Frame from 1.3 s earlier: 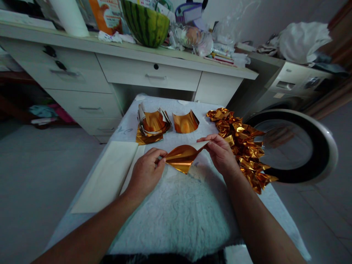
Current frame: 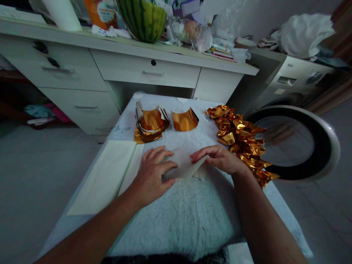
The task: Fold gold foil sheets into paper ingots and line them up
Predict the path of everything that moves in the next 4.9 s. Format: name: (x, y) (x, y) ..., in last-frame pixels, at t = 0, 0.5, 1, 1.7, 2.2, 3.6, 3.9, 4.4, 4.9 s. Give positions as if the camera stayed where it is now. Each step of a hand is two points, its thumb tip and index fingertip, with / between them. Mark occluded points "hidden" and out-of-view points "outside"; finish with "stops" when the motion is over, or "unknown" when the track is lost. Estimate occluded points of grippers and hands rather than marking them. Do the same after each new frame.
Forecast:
gold foil sheet with white back: (184, 164) (180, 170) (175, 167) (176, 169) (179, 160) (179, 159) (178, 155) (177, 154) (178, 157)
left hand: (173, 178)/(178, 168) (172, 167)/(171, 173) (164, 166)/(164, 163) (165, 165)/(167, 165) (173, 163)/(170, 157) (168, 155)/(167, 158) (165, 153)/(165, 154) stops
right hand: (202, 162)/(195, 161) (187, 159)/(185, 159) (181, 159)/(180, 150) (184, 159)/(182, 154) (188, 152)/(192, 153) (188, 154)/(189, 149) (190, 159)/(186, 147) (193, 166)/(184, 146) (194, 152)/(188, 150)

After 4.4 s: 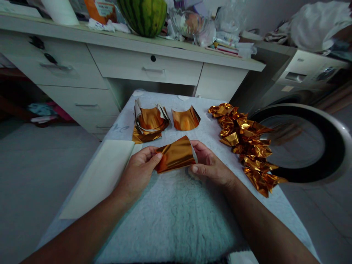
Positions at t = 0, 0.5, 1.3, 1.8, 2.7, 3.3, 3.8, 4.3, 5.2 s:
gold foil sheet with white back: (177, 155) (178, 158) (180, 162) (179, 163) (179, 163) (179, 163) (180, 167) stops
left hand: (164, 154)/(164, 155) (164, 155)/(164, 155) (166, 155)/(165, 158) (165, 155)/(165, 158) (165, 154)/(165, 158) (164, 155)/(164, 160) (163, 162)/(163, 167) (164, 162)/(163, 167) (166, 162)/(172, 165)
right hand: (193, 170)/(184, 147) (195, 153)/(189, 151) (189, 151)/(193, 156) (189, 152)/(193, 156) (189, 153)/(193, 158) (188, 153)/(193, 159) (188, 158)/(193, 164) (190, 158)/(194, 164) (191, 158)/(194, 158)

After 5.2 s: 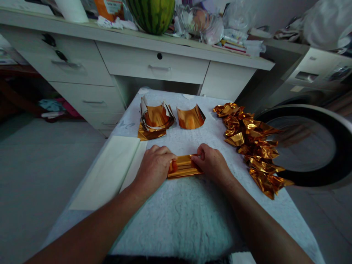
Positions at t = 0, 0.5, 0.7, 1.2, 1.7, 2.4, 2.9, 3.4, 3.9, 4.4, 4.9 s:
gold foil sheet with white back: (184, 166) (183, 166) (182, 167) (181, 168) (178, 169) (178, 169) (177, 169) (180, 169) (184, 168) (185, 169) (181, 168)
left hand: (170, 160)/(176, 163) (172, 163)/(176, 168) (175, 165)/(177, 167) (174, 170)/(175, 167) (174, 171)/(176, 169) (173, 176)/(173, 175) (169, 179)/(174, 173) (167, 180)/(177, 175) (166, 179)/(178, 175) (174, 187)/(177, 176) (178, 186)/(176, 179)
right hand: (195, 157)/(199, 157) (195, 159)/(190, 165) (189, 160)/(190, 164) (186, 163)/(187, 163) (181, 168)/(180, 169) (179, 173)/(181, 167) (173, 177)/(180, 167) (180, 177)/(184, 161) (198, 173)/(202, 152) (207, 166)/(208, 159) (189, 180)/(189, 175)

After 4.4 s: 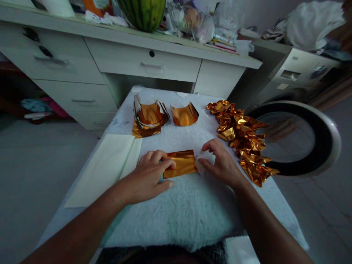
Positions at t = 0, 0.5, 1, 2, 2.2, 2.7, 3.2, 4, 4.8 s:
left hand: (169, 181)/(172, 171) (174, 180)/(171, 174) (170, 170)/(171, 176) (168, 164)/(167, 171) (166, 165)/(163, 171) (165, 163)/(163, 169) (165, 163)/(162, 168) stops
right hand: (201, 160)/(201, 154) (184, 174)/(184, 169) (189, 167)/(188, 169) (191, 164)/(193, 166) (191, 162)/(193, 166) stops

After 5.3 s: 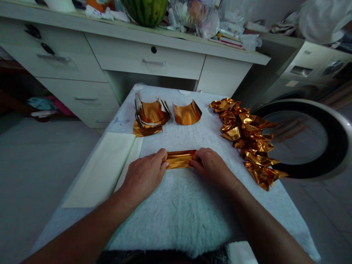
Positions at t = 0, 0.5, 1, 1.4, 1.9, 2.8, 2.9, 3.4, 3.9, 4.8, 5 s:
left hand: (165, 163)/(164, 164) (165, 164)/(172, 167) (166, 166)/(167, 166) (165, 165)/(167, 166) (164, 166)/(167, 166) (165, 166)/(167, 167) (168, 166)/(167, 167) (169, 165)/(168, 153) (172, 156)/(171, 158) (164, 148)/(162, 145) (166, 154)/(169, 150)
right hand: (192, 162)/(196, 164) (190, 163)/(186, 168) (176, 161)/(182, 160) (172, 164)/(182, 160) (187, 163)/(192, 160) (193, 163)/(191, 149) (192, 163)/(190, 153) (193, 163)/(195, 162) (194, 156)/(195, 157) (192, 150)/(193, 152) (192, 148)/(193, 150)

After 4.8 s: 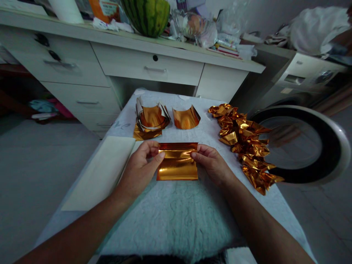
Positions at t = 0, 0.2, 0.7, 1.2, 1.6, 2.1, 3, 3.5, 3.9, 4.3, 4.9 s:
gold foil sheet with white back: (178, 161) (179, 156) (176, 146) (173, 148) (177, 154) (176, 159) (177, 163) (178, 169) (180, 168) (180, 163) (180, 163)
left hand: (163, 152)/(161, 149) (165, 157)/(167, 154) (179, 166)/(173, 165) (163, 149)/(166, 151) (166, 151)/(168, 148) (164, 153)/(165, 152) (164, 159)/(168, 157) (165, 167)/(173, 167) (175, 178)/(178, 170) (175, 175)/(175, 173) (170, 167)/(172, 168)
right hand: (190, 154)/(192, 156) (190, 152)/(191, 154) (181, 167)/(176, 158) (192, 151)/(196, 151) (191, 151)/(193, 154) (190, 152)/(193, 152) (192, 167)/(185, 164) (197, 176)/(185, 171) (195, 184)/(186, 176) (191, 168)/(192, 174) (190, 166)/(192, 160)

